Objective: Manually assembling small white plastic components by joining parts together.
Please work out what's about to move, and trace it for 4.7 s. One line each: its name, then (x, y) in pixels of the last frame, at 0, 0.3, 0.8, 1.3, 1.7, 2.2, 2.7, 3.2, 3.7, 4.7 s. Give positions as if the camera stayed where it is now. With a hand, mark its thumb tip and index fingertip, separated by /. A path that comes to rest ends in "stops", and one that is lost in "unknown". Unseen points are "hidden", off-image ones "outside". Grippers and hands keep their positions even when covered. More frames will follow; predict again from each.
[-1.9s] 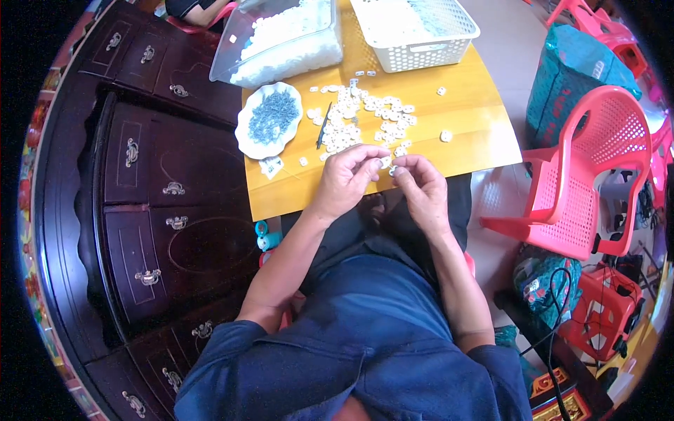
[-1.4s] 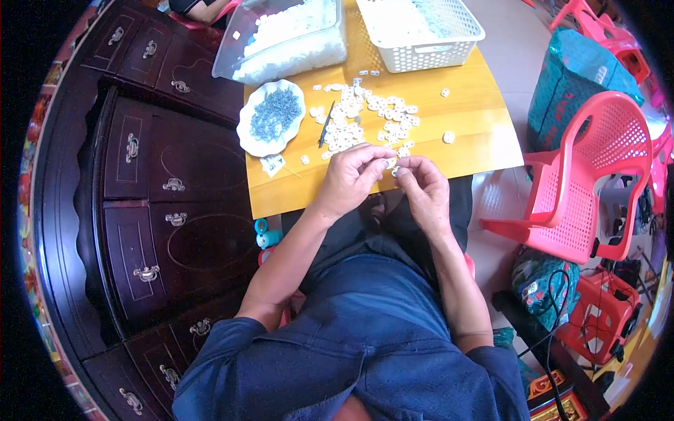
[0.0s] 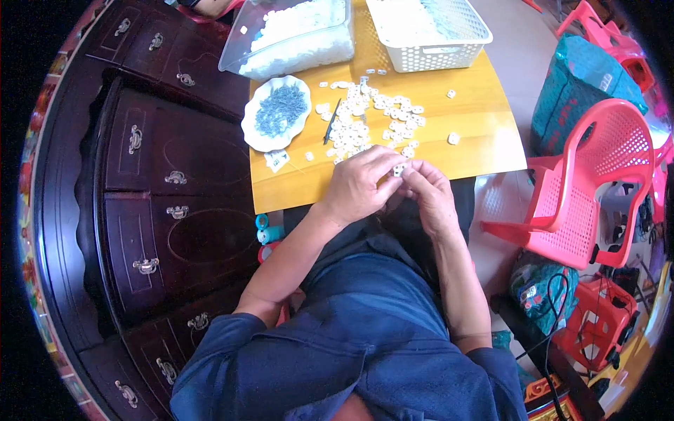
round white plastic housing: (399, 169) (398, 171) (400, 174) (453, 151) (458, 148) (464, 144) stops
left hand: (399, 178)/(403, 161) (399, 179)/(403, 162) (400, 176)/(402, 165) (445, 243)/(455, 220) outside (319, 356)/(349, 333) (385, 193)/(394, 201) (440, 245)/(435, 263) (397, 177)/(398, 186) (406, 113)/(404, 114)
right hand: (408, 169)/(401, 167) (410, 168)/(397, 173) (408, 172)/(396, 177) (457, 150)/(446, 156) (479, 145)/(487, 153) (469, 130)/(476, 136) (474, 333)/(446, 314) (371, 364)/(354, 349) (394, 286)/(369, 276) (360, 233)/(360, 229)

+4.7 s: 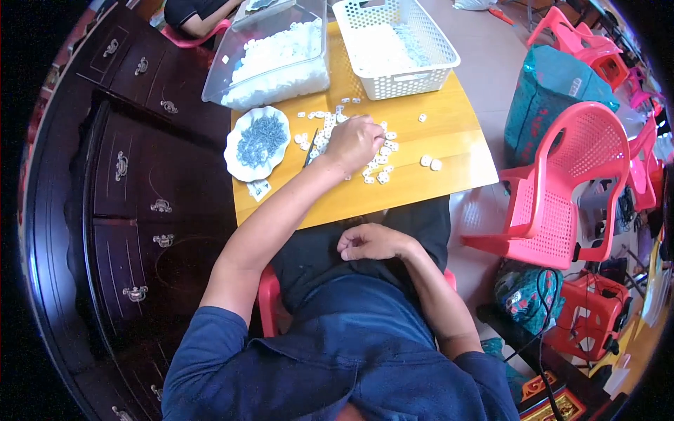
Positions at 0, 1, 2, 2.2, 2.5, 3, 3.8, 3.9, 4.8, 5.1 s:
left hand: (381, 139)/(380, 140) (361, 166)/(359, 164) (353, 214)/(351, 208) (350, 212)/(350, 208) (345, 202)/(341, 203) (341, 205)/(338, 205) (350, 222)/(347, 220) (350, 222)/(347, 220) (356, 209)/(354, 209) (362, 205)/(360, 205)
right hand: (343, 256)/(343, 252) (344, 239)/(342, 241) (364, 205)/(359, 213) (365, 204)/(359, 212) (359, 201)/(356, 207) (374, 177)/(376, 175) (399, 163)/(401, 158) (398, 163)/(401, 158) (395, 176)/(400, 174) (398, 182)/(398, 176)

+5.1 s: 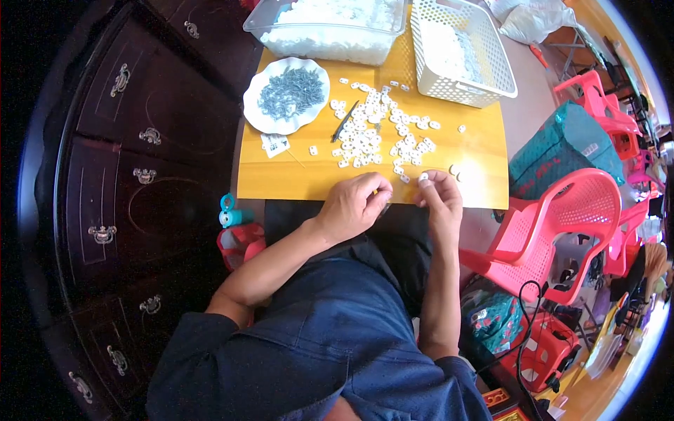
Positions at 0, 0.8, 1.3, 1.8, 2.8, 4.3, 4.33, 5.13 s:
right hand: (424, 180)/(425, 174) (427, 185)/(429, 182) (418, 180)/(421, 173) (408, 177)/(413, 175) (402, 188)/(397, 179) (399, 194)/(400, 189) stops

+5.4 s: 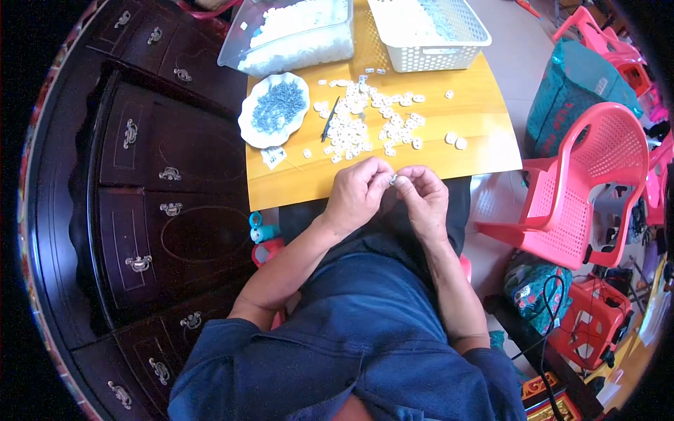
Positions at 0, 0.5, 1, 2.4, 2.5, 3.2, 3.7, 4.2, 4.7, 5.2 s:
small white plastic insert: (394, 179) (409, 171) (433, 163) (416, 169) (414, 170) (408, 174) hidden hidden hidden hidden
round white plastic housing: hidden hidden hidden (403, 154) (402, 156) (406, 166) (406, 170) (405, 169) (409, 172) (414, 168)
left hand: (388, 175)/(387, 175) (394, 158)/(398, 150) (417, 148)/(421, 137) (400, 159)/(407, 148) (398, 162)/(406, 151) (402, 169)/(409, 160) (404, 176)/(411, 158) (407, 176)/(407, 163) (410, 174)/(413, 166) (416, 172)/(416, 162)
right hand: (398, 178)/(399, 175) (412, 172)/(414, 166) (439, 162)/(442, 159) (423, 167)/(425, 163) (419, 168)/(421, 163) (414, 169)/(414, 165) (410, 169)/(405, 168) (418, 166)/(406, 168) (419, 168)/(408, 169) (424, 167)/(415, 168)

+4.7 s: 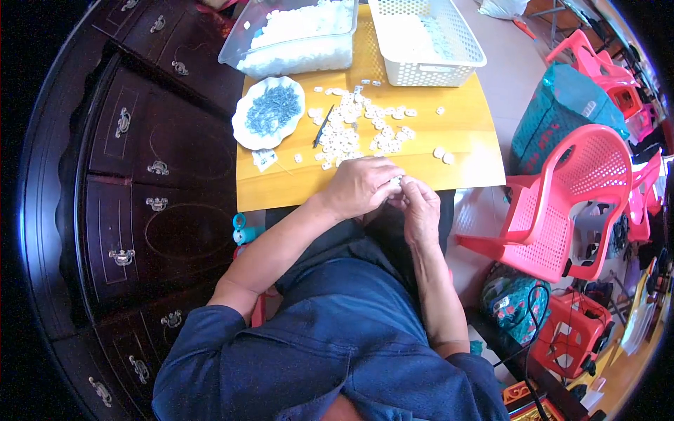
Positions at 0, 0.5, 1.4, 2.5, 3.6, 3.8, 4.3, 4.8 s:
round white plastic housing: (396, 183) (401, 179) (430, 159) stops
left hand: (397, 185)/(400, 177) (402, 183)/(403, 173) (395, 127)/(397, 124) (407, 175)/(408, 170) (407, 135)/(401, 135) (405, 132)/(400, 133) (405, 135)/(401, 131) (418, 174)/(411, 167)
right hand: (406, 179)/(395, 180) (410, 179)/(401, 179) (421, 176)/(416, 178) (423, 172)/(412, 173) (412, 175)/(412, 170) (412, 173)/(412, 168) (412, 175)/(413, 170) (418, 173)/(409, 169)

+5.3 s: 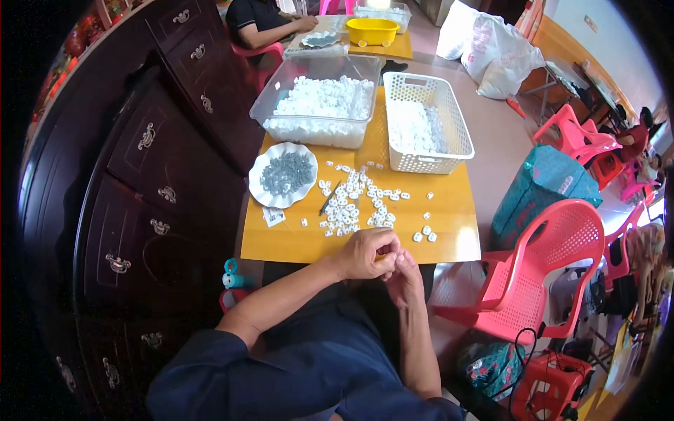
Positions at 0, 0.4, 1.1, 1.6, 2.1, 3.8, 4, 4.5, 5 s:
round white plastic housing: hidden hidden hidden hidden hidden (409, 197) (398, 218) (382, 240) (384, 244)
left hand: (394, 254)/(392, 251) (385, 256)/(386, 252) (382, 246)/(378, 244) (381, 247)/(378, 246) (382, 246)/(377, 246) (408, 198)/(406, 196) (396, 221)/(397, 220) (378, 245)/(385, 235) (380, 248)/(387, 239)
right hand: (400, 253)/(391, 252) (391, 255)/(386, 256) (401, 248)/(395, 250) (393, 252)/(390, 248) (392, 251)/(390, 248) (405, 249)/(402, 243) (404, 249)/(400, 245) (396, 250)/(392, 249) (391, 252)/(386, 249)

